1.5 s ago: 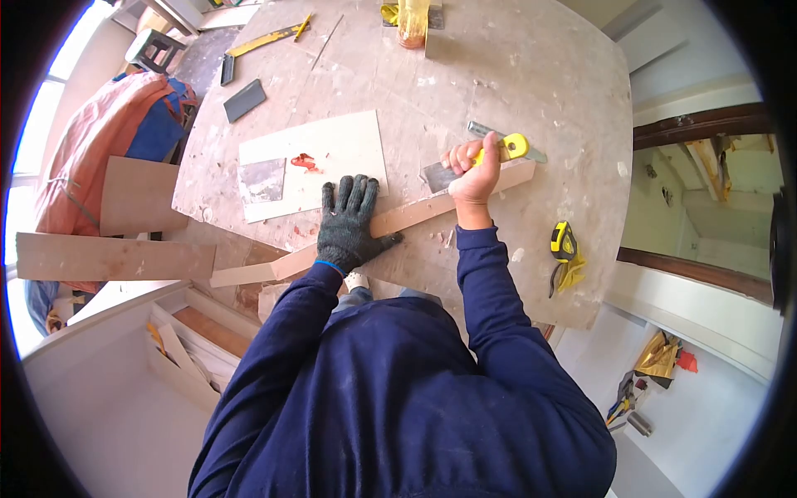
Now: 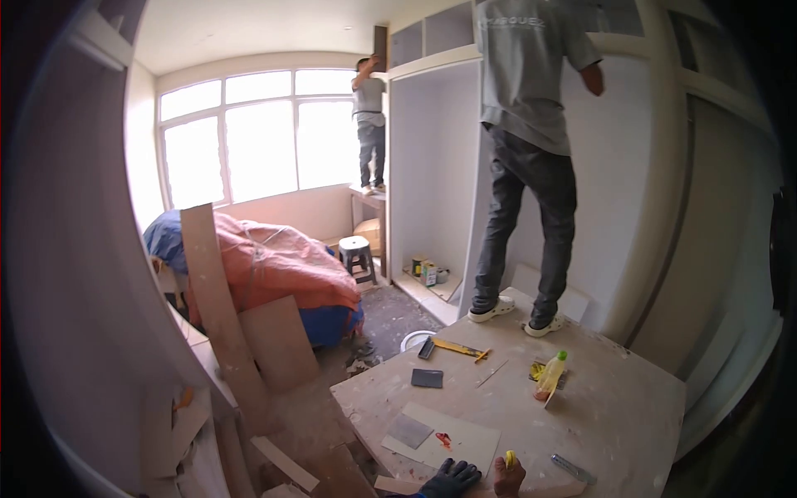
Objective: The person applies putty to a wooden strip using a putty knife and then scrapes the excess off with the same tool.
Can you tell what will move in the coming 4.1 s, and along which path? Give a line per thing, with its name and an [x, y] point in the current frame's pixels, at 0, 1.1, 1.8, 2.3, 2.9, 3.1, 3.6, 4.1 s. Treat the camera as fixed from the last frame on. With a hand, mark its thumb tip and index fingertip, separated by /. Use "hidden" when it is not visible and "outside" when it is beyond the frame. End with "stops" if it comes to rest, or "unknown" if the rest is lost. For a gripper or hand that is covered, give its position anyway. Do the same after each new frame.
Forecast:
putty knife with yellow handle: [509, 462] [512, 461] [498, 471] [479, 479] outside [460, 495] outside outside
right hand: [495, 460]/[502, 467] [502, 456]/[505, 464] [487, 465]/[495, 474] [465, 478]/[480, 481] outside outside/[460, 495] outside outside

